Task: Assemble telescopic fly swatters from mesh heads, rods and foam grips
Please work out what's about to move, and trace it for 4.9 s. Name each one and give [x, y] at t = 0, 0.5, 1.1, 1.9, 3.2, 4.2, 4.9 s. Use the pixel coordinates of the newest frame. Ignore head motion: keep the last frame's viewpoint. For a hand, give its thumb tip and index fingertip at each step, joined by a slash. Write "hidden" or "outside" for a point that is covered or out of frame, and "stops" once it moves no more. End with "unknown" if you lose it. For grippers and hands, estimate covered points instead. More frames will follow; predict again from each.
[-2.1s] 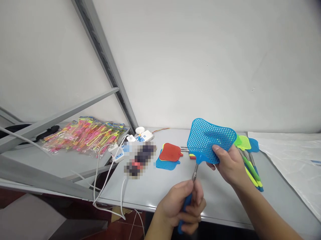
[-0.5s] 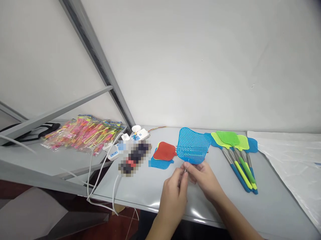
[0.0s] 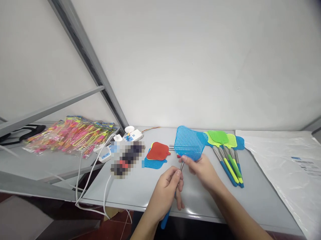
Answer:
blue telescopic fly swatter: [183, 164] [193, 160] [196, 155] [215, 141] [240, 137] [232, 155] [223, 159]
left hand: [180, 172]/[183, 182] [183, 178]/[189, 184] [182, 184]/[179, 200] [184, 180]/[186, 195] [177, 182]/[176, 193] [162, 183]/[162, 193] [159, 181]/[160, 190]
right hand: [186, 153]/[185, 158] [194, 152]/[190, 160] [196, 154]/[192, 162] [205, 152]/[198, 156] [202, 160]/[198, 162] [210, 156]/[203, 161] [218, 148]/[207, 149]

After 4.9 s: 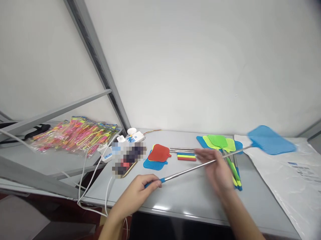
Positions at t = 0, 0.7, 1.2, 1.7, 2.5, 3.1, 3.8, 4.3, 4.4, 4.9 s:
blue telescopic fly swatter: [221, 158] [202, 162] [185, 159] [184, 163] [243, 146] [227, 151] stops
telescopic metal rod: [183, 149] [183, 149] [183, 149] [183, 149] [183, 149] [183, 149] [183, 149] [166, 143] [166, 143] [170, 135]
left hand: [161, 179]/[161, 188] [163, 177]/[164, 186] [157, 174]/[159, 182] [163, 173]/[165, 182] [188, 159]/[191, 159] [180, 158]/[183, 157] [181, 162]/[186, 164] [180, 165]/[183, 166] [174, 162]/[178, 161] [174, 163]/[177, 159]
right hand: [217, 149]/[207, 150] [212, 152]/[199, 145] [214, 148]/[210, 145] [209, 150]/[205, 146] [242, 152]/[238, 156] [228, 153]/[228, 153] [193, 143]/[192, 143] [177, 145]/[178, 147] [177, 146]/[178, 147] [180, 138]/[180, 139]

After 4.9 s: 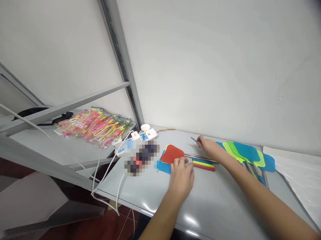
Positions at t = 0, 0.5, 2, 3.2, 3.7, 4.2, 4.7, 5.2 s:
red mesh swatter head: [172, 154] [172, 154] [172, 154] [172, 154] [172, 154] [172, 154] [170, 156] [197, 144]
telescopic metal rod: [202, 145] [229, 154] [231, 162] [219, 165] [205, 164] [191, 162] [158, 168] [177, 162]
red foam grip: [204, 167] [206, 168] [207, 181] [202, 180] [192, 175] [180, 175] [155, 199] [172, 190]
left hand: [190, 170]/[194, 166] [198, 172]/[201, 172] [213, 182]/[212, 183] [205, 178]/[202, 188] [193, 176]/[191, 184] [183, 174]/[185, 176] [157, 177]/[161, 179] [174, 174]/[178, 181]
right hand: [199, 142]/[198, 143] [234, 143]/[231, 156] [248, 148]/[236, 167] [233, 141]/[228, 164] [221, 142]/[213, 163] [203, 142]/[193, 155] [170, 167]/[171, 155] [200, 150]/[203, 149]

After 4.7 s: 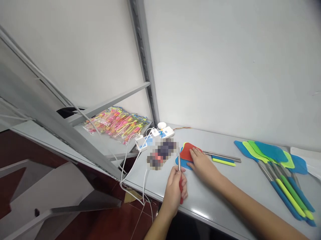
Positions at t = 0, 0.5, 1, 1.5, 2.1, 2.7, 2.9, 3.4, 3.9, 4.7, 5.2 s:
red mesh swatter head: [189, 151] [220, 139] [276, 160] [276, 160] [267, 155] [271, 151] [272, 151] [287, 147] outside [317, 151] [290, 149]
telescopic metal rod: [179, 161] [199, 157] [238, 176] [239, 176] [237, 176] [243, 181] [242, 180] [258, 172] [278, 169] [259, 166] [239, 165]
red foam grip: [181, 189] [196, 183] [221, 188] [224, 187] [225, 186] [231, 189] [233, 190] [239, 193] [244, 182] [229, 175] [217, 174]
left hand: [181, 170]/[184, 172] [197, 168]/[202, 174] [230, 184]/[231, 187] [233, 184]/[235, 188] [234, 182]/[235, 191] [235, 186]/[234, 203] [235, 188]/[231, 203] [233, 179]/[244, 193] [228, 183]/[229, 199] [205, 151]/[219, 158] [194, 152]/[206, 160]
right hand: [190, 162]/[189, 150] [226, 144]/[228, 144] [291, 168]/[292, 157] [289, 168]/[289, 157] [277, 162]/[273, 151] [262, 159]/[253, 160] [259, 157]/[252, 159] [275, 153]/[265, 158] [295, 148]/[294, 168] [278, 150]/[264, 165] [248, 154]/[238, 170]

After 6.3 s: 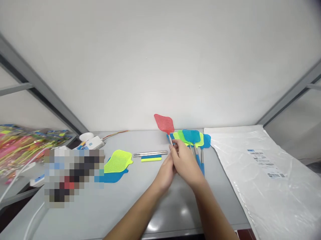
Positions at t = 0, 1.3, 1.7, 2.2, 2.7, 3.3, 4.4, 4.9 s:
blue telescopic fly swatter: [195, 146] [195, 146] [195, 146] [195, 146] [195, 147] [189, 144] [169, 147] [169, 147]
red mesh swatter head: [164, 123] [176, 137] [177, 137] [177, 137] [178, 137] [176, 136] [161, 143] [161, 143]
telescopic metal rod: [171, 141] [183, 151] [182, 153] [182, 153] [184, 152] [183, 152] [173, 156] [173, 156]
red foam grip: hidden hidden [183, 167] [183, 167] [189, 170] [188, 169] hidden hidden
telescopic metal rod: [150, 153] [150, 153] [150, 153] [150, 153] [150, 153] [150, 153] [151, 155] [152, 143]
left hand: [176, 152]/[183, 158] [131, 181]/[132, 188] [124, 171]/[127, 173] [120, 173]/[125, 169] [125, 174]/[130, 172] [123, 173]/[127, 170] [119, 175]/[126, 172] [137, 165]/[139, 164]
right hand: [171, 146]/[170, 141] [184, 156]/[187, 155] [190, 167]/[189, 163] [153, 172]/[152, 174] [192, 166]/[206, 157] [187, 169]/[194, 158] [144, 153]/[145, 156] [143, 143]/[144, 144]

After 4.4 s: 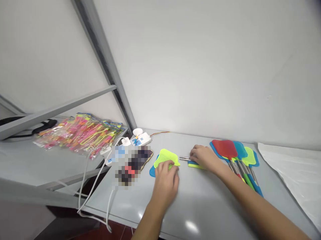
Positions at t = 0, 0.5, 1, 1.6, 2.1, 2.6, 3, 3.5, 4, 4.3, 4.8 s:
telescopic metal rod: [193, 158] [194, 147] [209, 155] [243, 173] [243, 163] [225, 160] [216, 164] [219, 176] [214, 185] [206, 186] [150, 147]
neon yellow foam grip: [197, 166] [197, 166] [199, 171] [215, 185] [204, 179] [203, 179] [202, 178] [204, 183] [203, 185] [201, 185] hidden
left hand: [172, 173]/[177, 171] [188, 167]/[189, 166] [192, 175]/[190, 171] [216, 194]/[212, 186] [209, 184]/[212, 187] [207, 181]/[207, 189] [206, 179]/[206, 186] [206, 185]/[205, 191] [206, 190]/[206, 193] [206, 191]/[206, 190] [156, 157]/[162, 157]
right hand: [191, 156]/[191, 159] [191, 145]/[191, 146] unknown

